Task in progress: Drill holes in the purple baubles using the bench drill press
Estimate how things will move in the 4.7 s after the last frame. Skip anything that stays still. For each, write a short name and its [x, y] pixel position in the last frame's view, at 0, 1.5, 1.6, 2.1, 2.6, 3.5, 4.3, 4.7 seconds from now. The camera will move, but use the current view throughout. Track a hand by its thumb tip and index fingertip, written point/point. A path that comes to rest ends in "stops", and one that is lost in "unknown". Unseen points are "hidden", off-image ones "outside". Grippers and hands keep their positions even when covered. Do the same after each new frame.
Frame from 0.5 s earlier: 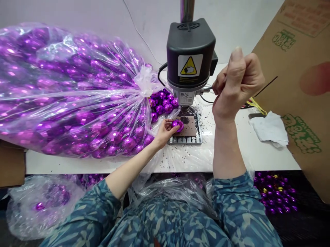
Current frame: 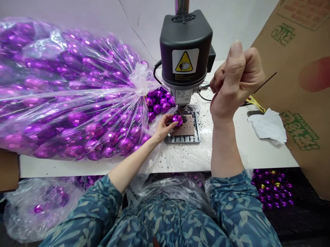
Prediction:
shiny purple bauble: [177, 121] [182, 122] [182, 122] [178, 158] hidden hidden hidden hidden
shiny purple bauble: hidden hidden hidden hidden hidden [164, 113] [181, 121] [182, 122]
metal drill press feed lever: [209, 86] [207, 93] [206, 96] [209, 86] [206, 86] [208, 87] stops
left hand: [178, 122]/[174, 117] [185, 126]/[180, 117] [185, 126]/[180, 117] [181, 163]/[181, 154] unknown
right hand: [250, 45]/[230, 77] [219, 102]/[223, 116] [218, 104]/[223, 117] [235, 40]/[232, 63] [236, 38]/[231, 73] [236, 48]/[227, 81] [246, 54]/[230, 82] [239, 60]/[228, 91]

